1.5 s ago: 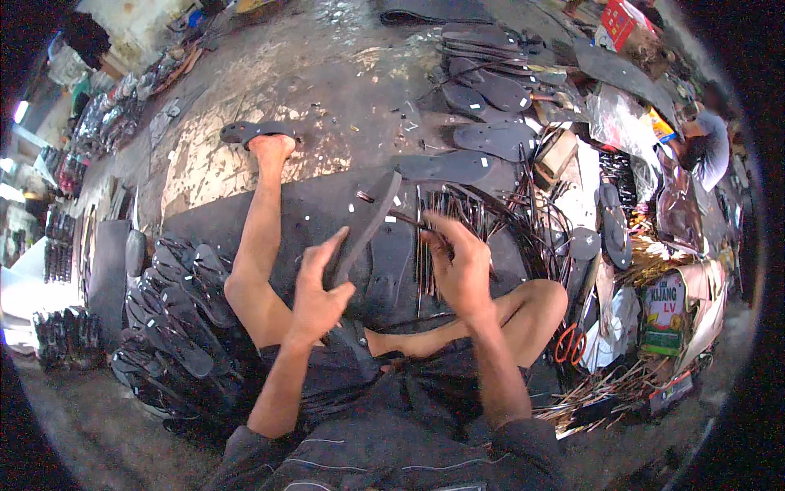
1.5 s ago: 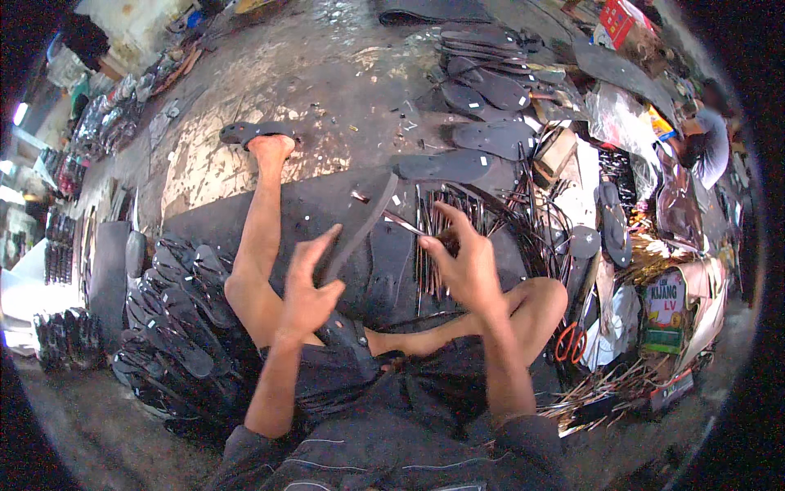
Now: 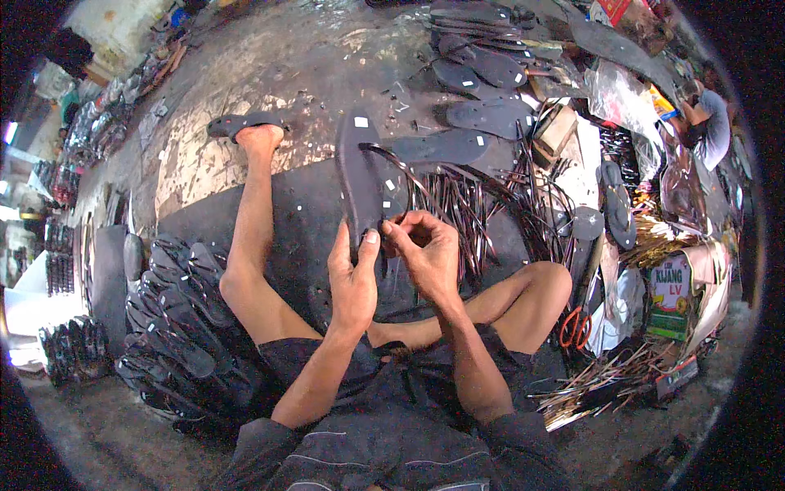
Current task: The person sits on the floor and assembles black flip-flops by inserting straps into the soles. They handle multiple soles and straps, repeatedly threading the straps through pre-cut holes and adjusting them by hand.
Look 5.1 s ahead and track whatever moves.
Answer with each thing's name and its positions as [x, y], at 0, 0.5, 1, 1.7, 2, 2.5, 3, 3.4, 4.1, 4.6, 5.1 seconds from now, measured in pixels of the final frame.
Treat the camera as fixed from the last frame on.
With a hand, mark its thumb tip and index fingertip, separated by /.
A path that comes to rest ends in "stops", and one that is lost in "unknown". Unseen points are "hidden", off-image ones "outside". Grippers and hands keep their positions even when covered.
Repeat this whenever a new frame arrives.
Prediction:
black flip-flop sole: [361, 182] [373, 208] [351, 220] [358, 225] [321, 212] [416, 255] [429, 266] [378, 232] [319, 207] [277, 194] [298, 190]
glossy dark flip-flop strap: [405, 176] [396, 195] [396, 252] [383, 220] [360, 212] [421, 235] [433, 252] [377, 211] [319, 203] [253, 202] [268, 196]
orange-handled scissors: [577, 323] [577, 323] [577, 323] [577, 323] [577, 323] [577, 323] [577, 323] [577, 323] [574, 320] [618, 303] [378, 287]
left hand: [369, 232]/[368, 214] [362, 235]/[372, 213] [350, 223]/[338, 205] [367, 237]/[353, 218] [331, 239]/[300, 214] [381, 294]/[387, 285] [424, 307]/[408, 281] [384, 259]/[376, 240] [331, 234]/[300, 215] [292, 231]/[288, 200] [319, 239]/[315, 190]
right hand: [385, 229]/[392, 224] [401, 249]/[411, 232] [415, 201]/[412, 198] [388, 228]/[387, 213] [421, 214]/[431, 182] [434, 203]/[433, 186] [401, 227]/[426, 147] [404, 274]/[387, 269] [562, 332]/[581, 331] [584, 297]/[593, 290] [354, 304]/[375, 281]

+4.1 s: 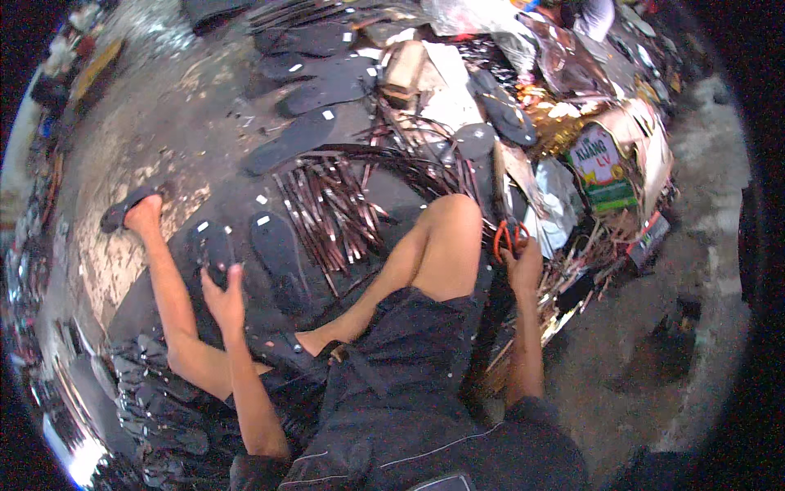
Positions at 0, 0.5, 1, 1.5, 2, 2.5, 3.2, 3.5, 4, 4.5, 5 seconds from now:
black flip-flop sole: [215, 252] [162, 265] [165, 257] [171, 254] [145, 313] hidden hidden hidden hidden hidden hidden
glossy dark flip-flop strap: [213, 248] [148, 283] [148, 275] [153, 276] [188, 342] hidden hidden hidden hidden hidden hidden
orange-handled scissors: [509, 233] [535, 201] [269, 307] [292, 291] [351, 246] [471, 166] stops
black flip-flop sole: [281, 260] [281, 260] [281, 260] [281, 260] [281, 260] [281, 260] [201, 234] [210, 240] [171, 237] [166, 247] [158, 260]
black flip-flop sole: [290, 142] [290, 142] [290, 142] [290, 142] [290, 142] [290, 142] [290, 142] [294, 159] [202, 234] [193, 242] [203, 255]
black flip-flop sole: [329, 88] [329, 88] [329, 88] [329, 88] [329, 88] [329, 88] [312, 94] [282, 151] [229, 257] [229, 262] [236, 274]
stack of black soles: [304, 49] [304, 49] [304, 49] [304, 49] [304, 49] [304, 49] [304, 49] [304, 49] [304, 49] [296, 45] [294, 79]
left hand: [236, 271]/[204, 266] [185, 292]/[175, 264] [194, 292]/[182, 248] [206, 290]/[188, 245] [196, 340]/[173, 335] [153, 413]/[140, 412] [231, 251]/[182, 236] [218, 241]/[208, 232] [227, 252]/[178, 245] [229, 265]/[182, 266] [232, 273]/[191, 271]
right hand: [503, 250]/[523, 240] [498, 211]/[505, 199] [261, 331]/[273, 300] [276, 285]/[281, 274] [337, 226]/[340, 235] [469, 144]/[479, 134] [336, 104]/[312, 81] [324, 159]/[297, 139] [270, 94]/[292, 104] [318, 34]/[340, 63] [339, 63]/[356, 65]

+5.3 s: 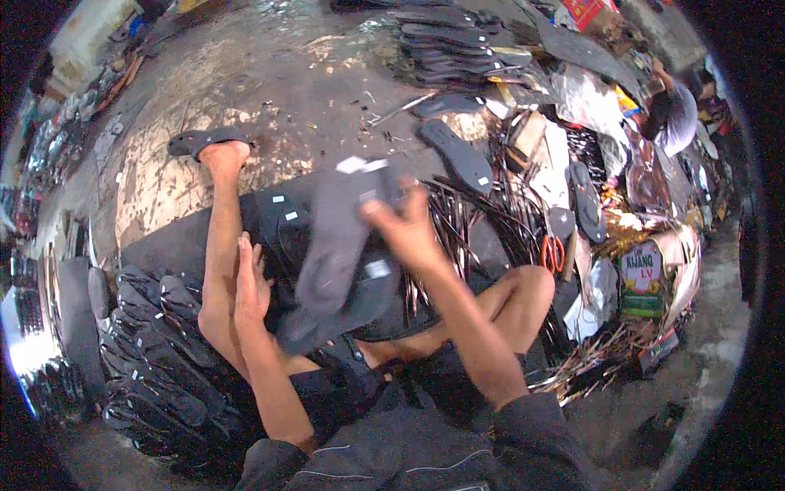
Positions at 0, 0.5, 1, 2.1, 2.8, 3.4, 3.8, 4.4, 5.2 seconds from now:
stack of black soles: [346, 245] [326, 223] stops
black flip-flop sole: [334, 233] [347, 234] [347, 234] [347, 234] [347, 234] [306, 227] [347, 258] [356, 268] [372, 255]
glossy dark flip-flop strap: hidden [438, 209] [373, 235] [411, 257] [369, 255] [478, 239] [360, 257] [370, 259] [381, 261]
left hand: [250, 241]/[245, 238] [341, 196]/[330, 186] [367, 190]/[366, 181] [355, 266]/[352, 252] [367, 261]/[360, 240] [305, 225]/[279, 209] [342, 268]/[336, 249] [355, 288]/[348, 260] [364, 277]/[359, 236]
right hand: [366, 208]/[403, 183] [436, 208]/[439, 205] [434, 199]/[436, 198] [421, 264]/[424, 251] [381, 269]/[378, 252] [381, 230]/[389, 220] [363, 260]/[365, 253] [364, 268]/[372, 254] [385, 265]/[387, 258]

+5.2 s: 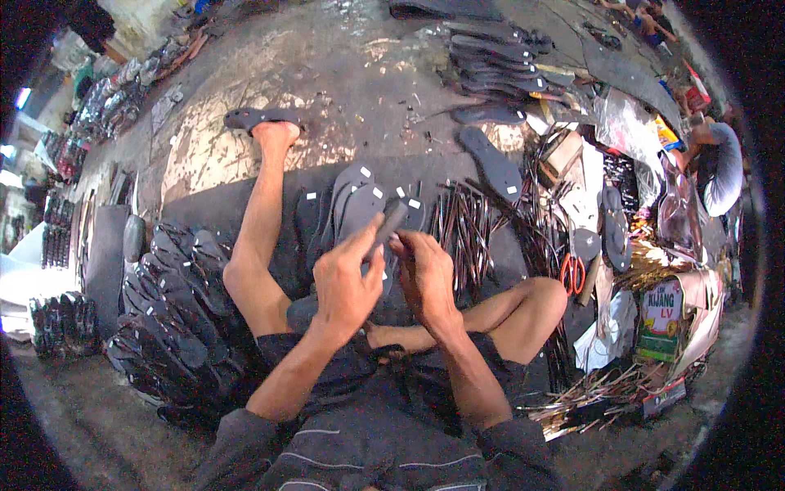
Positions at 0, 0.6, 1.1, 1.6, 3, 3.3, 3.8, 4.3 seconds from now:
black flip-flop sole: [385, 231] [367, 224] [380, 261] [357, 201] [369, 182] [380, 191] [391, 219] [368, 225]
glossy dark flip-flop strap: [396, 243] [416, 213] [443, 242] [412, 174] [410, 176] [416, 183] [409, 208] [434, 227]
left hand: [377, 253]/[378, 214] [349, 277]/[345, 224] [354, 303]/[368, 266] [367, 241]/[364, 218] [378, 228]/[376, 210] [386, 237]/[378, 214] [379, 241]/[398, 228] [348, 255]/[332, 218]
right hand: [400, 248]/[402, 241] [419, 229]/[425, 205] [445, 239]/[437, 233] [399, 234]/[405, 236] [390, 232]/[395, 228] [395, 234]/[401, 234] [410, 251]/[392, 246] [447, 230]/[449, 224]

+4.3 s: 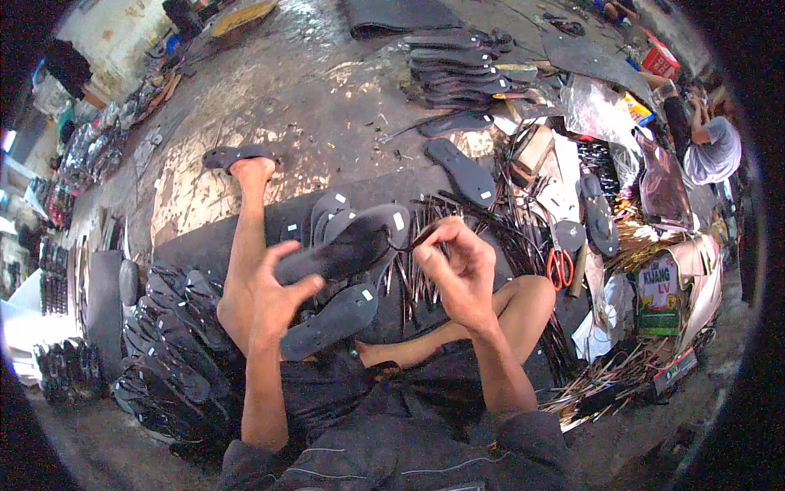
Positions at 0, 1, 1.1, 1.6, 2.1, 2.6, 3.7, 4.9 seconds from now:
black flip-flop sole: [343, 249] [331, 248] [330, 248] [324, 254] [399, 276] [233, 310] hidden hidden
glossy dark flip-flop strap: [402, 244] [368, 255] [367, 255] [349, 239] [400, 260] [241, 307] hidden hidden
glossy dark flip-flop strap: hidden hidden hidden hidden hidden hidden [381, 203] [375, 241]
left hand: [328, 280]/[309, 247] [345, 262]/[334, 255] [344, 263]/[333, 255] [327, 262]/[308, 248] [368, 316]/[377, 306] [267, 339]/[228, 328] [376, 182]/[373, 176] [346, 244]/[342, 227]
right hand: [415, 246]/[417, 239] [366, 246]/[363, 233] [367, 247]/[361, 233] [381, 246]/[395, 206] [411, 231]/[412, 215] [397, 270]/[402, 202] [441, 221]/[445, 216] [402, 241]/[399, 225]

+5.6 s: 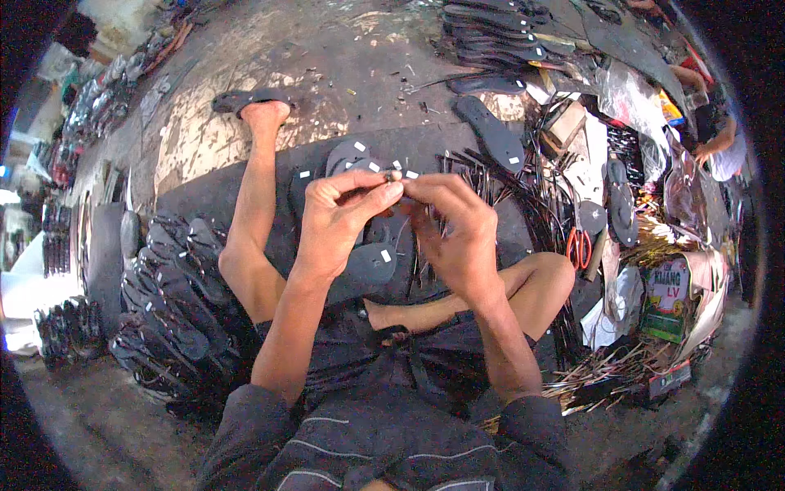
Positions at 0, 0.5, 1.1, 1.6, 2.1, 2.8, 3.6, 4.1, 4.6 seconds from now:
black flip-flop sole: [361, 270] [368, 240] [384, 212] [383, 216] [393, 224] [387, 210] [365, 252] [366, 174] [376, 170]
glossy dark flip-flop strap: [401, 187] [521, 219] [395, 221] [400, 229] [405, 243] [394, 225] [441, 231] [414, 163] [422, 169]
left hand: [392, 193]/[396, 185] [361, 246]/[354, 218] [378, 235]/[377, 211] [380, 244]/[377, 206] [382, 247]/[380, 211] [379, 236]/[377, 195] [333, 287]/[343, 240] [374, 221]/[376, 202] [389, 230]/[379, 205]
right hand: [409, 211]/[408, 190] [424, 199]/[430, 189] [400, 224]/[407, 215] [398, 235]/[402, 218] [411, 246]/[406, 234] [401, 228]/[395, 221] [466, 223]/[460, 217] [407, 214]/[411, 215] [396, 214]/[405, 219]

